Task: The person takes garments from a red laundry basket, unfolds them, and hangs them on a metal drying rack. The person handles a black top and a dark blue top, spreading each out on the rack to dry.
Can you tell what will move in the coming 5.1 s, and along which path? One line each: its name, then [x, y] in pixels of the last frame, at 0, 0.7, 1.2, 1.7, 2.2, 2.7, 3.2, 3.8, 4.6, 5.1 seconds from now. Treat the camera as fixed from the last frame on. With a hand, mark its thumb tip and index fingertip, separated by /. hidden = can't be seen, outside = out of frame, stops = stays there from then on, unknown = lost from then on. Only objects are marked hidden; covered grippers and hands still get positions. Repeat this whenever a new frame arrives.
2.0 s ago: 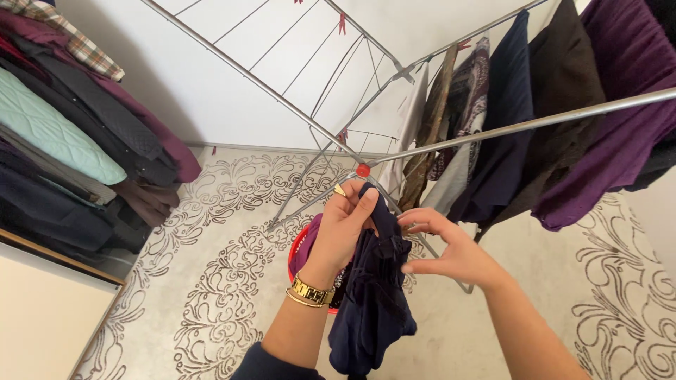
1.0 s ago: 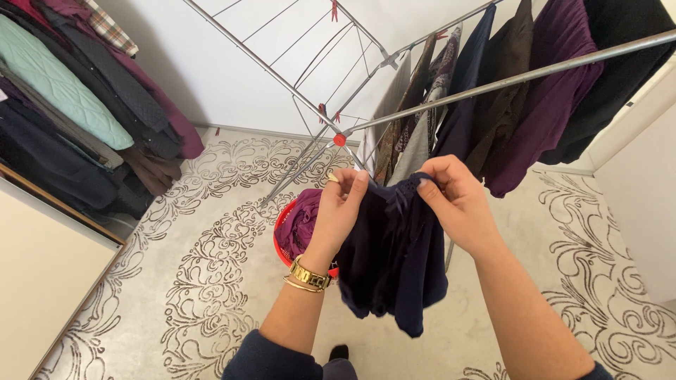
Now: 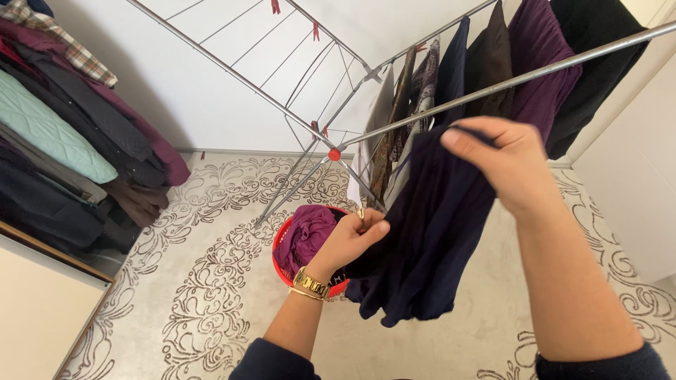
dark blue V-neck top: [428, 232] [451, 203] [433, 236] [430, 244] [470, 253] [518, 295] [571, 347] [611, 337] [548, 352] [525, 370]
left hand: [385, 227]/[387, 227] [344, 219]/[349, 203] [322, 167]/[326, 167] [335, 150]/[337, 160] [373, 147]/[369, 160] [424, 176]/[427, 178] [489, 183]/[488, 189] [573, 161]/[568, 160] [473, 244]/[473, 243] [482, 224]/[485, 225]
right hand: [444, 137]/[450, 124] [579, 42]/[579, 43] [559, 132]/[564, 122] [584, 193]/[573, 181] [649, 205]/[637, 205] outside outside outside outside outside

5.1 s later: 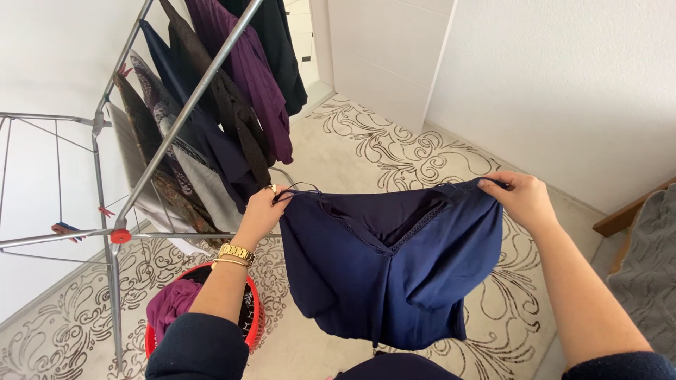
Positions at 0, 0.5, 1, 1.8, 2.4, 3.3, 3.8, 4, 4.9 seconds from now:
dark blue V-neck top: [389, 266] [376, 234] [373, 206] [352, 212] [349, 198] [355, 187] [347, 105] [352, 74] outside
left hand: [288, 193]/[292, 191] [286, 174]/[289, 168] [291, 129]/[295, 123] [314, 66]/[317, 61] [323, 38]/[336, 55] [358, 45]/[346, 29] outside outside outside
right hand: [481, 187]/[486, 177] [472, 159]/[474, 154] [447, 111]/[450, 110] [376, 66]/[381, 65] [351, 42]/[354, 46] [373, 36]/outside [400, 158]/[419, 108] [371, 171]/[410, 110] [301, 68]/[320, 83]

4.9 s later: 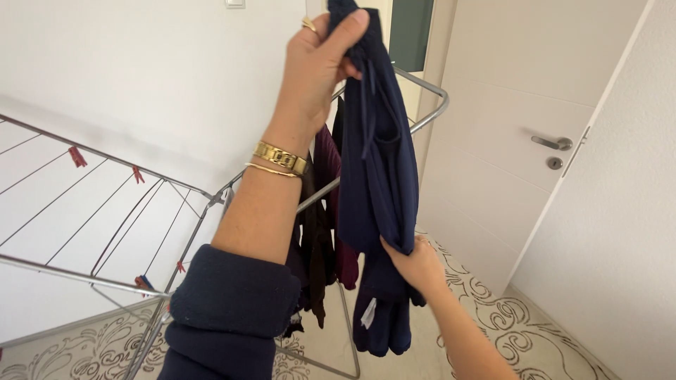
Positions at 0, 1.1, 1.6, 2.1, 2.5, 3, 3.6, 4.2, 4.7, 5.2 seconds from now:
dark blue V-neck top: [380, 190] [364, 34] [379, 52] [378, 77] [393, 87] [401, 127] [400, 126] [400, 129] [392, 114] [396, 115]
left hand: [367, 23]/[363, 29] outside outside/[321, 2] outside/[350, 3] [387, 20]/[390, 23] [416, 84]/[416, 84] [414, 81]/[418, 81] [406, 69]/[409, 70] [408, 72]/[416, 65] [413, 76]/[418, 73]
right hand: [380, 236]/[395, 248] [394, 11]/[388, 12] [392, 51]/[392, 45] [407, 88]/[402, 85] [401, 92]/[416, 88] [410, 86]/[422, 80] [411, 89]/[419, 89] [433, 71]/[433, 76] [417, 61]/[418, 66] [413, 72]/[425, 58]

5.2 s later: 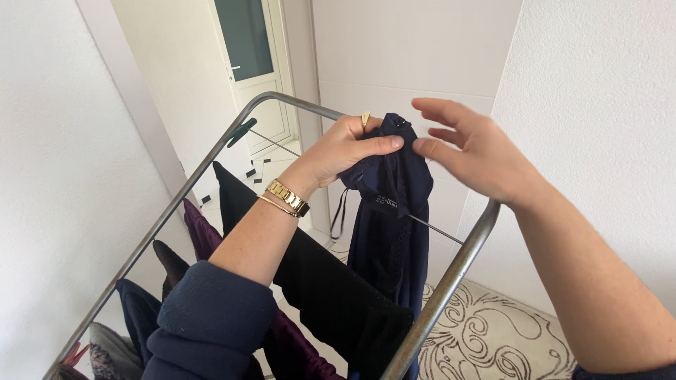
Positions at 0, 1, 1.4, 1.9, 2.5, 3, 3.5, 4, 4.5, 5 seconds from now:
dark blue V-neck top: [389, 230] [384, 214] [376, 210] [375, 203] [362, 190] [367, 207] [341, 202] [287, 214] [300, 217] [298, 216]
left hand: [402, 144]/[404, 135] [275, 94]/[293, 81] [247, 87]/[255, 77] [238, 63]/[246, 58] [210, 32]/[211, 18] [143, 32]/[139, 19] [57, 58]/[55, 40] [31, 116]/[39, 106] [117, 146]/[120, 147] [149, 118]/[159, 110]
right hand: [414, 145]/[418, 105] [471, 105]/[469, 127] [477, 109]/[476, 103] [465, 129]/[461, 123] [516, 46]/[512, 69] [576, 18]/[569, 46] [446, 69]/[447, 116] [248, 230]/[251, 253] [295, 277]/[300, 276] [398, 195]/[380, 181]

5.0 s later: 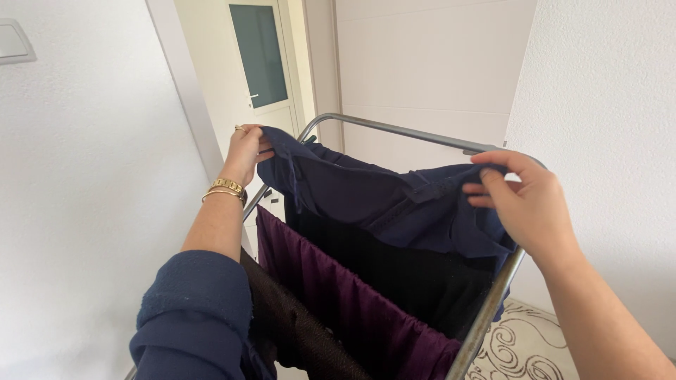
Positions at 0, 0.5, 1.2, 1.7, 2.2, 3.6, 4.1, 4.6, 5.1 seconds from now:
dark blue V-neck top: [391, 201] [397, 199] [395, 203] [407, 207] [409, 211] [408, 228] [419, 215] stops
left hand: [258, 134]/[265, 128] [304, 159]/[313, 160] [306, 178]/[299, 192] [315, 158]/[312, 159] [355, 182]/[330, 184] [469, 194]/[474, 184] [525, 202]/[515, 159] [501, 191]/[500, 174] [464, 229]/[474, 193]
right hand: [488, 171]/[472, 164] [486, 207]/[471, 198] [477, 241]/[463, 239] [476, 244]/[464, 241] [511, 244]/[501, 241] [506, 224]/[502, 218] [501, 190]/[504, 187] [508, 194]/[492, 192] [488, 197]/[487, 195]

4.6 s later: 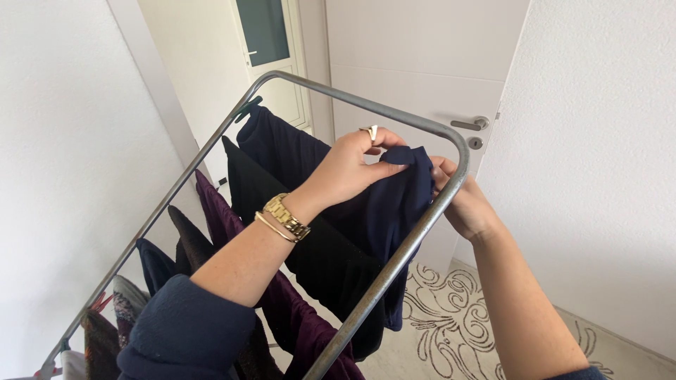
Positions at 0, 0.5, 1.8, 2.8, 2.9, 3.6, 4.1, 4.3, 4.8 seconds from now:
dark blue V-neck top: [343, 195] [344, 193] [356, 204] [365, 207] [367, 210] [348, 204] [327, 188] [326, 186] [328, 192]
left hand: [406, 166]/[408, 147] [354, 208]/[368, 167] [339, 183]/[373, 160] [343, 194]/[376, 165] [347, 197]/[382, 167] [291, 173]/[307, 164] [243, 119]/[250, 114] [248, 115]/[242, 128] [231, 105]/[234, 108]
right hand: [431, 171]/[421, 168] [418, 173]/[419, 171] [414, 190]/[400, 187] [451, 201]/[451, 195] [450, 205]/[451, 199] [441, 155]/[443, 152] [346, 208]/[332, 167] [343, 208]/[331, 166] [355, 215]/[346, 176]

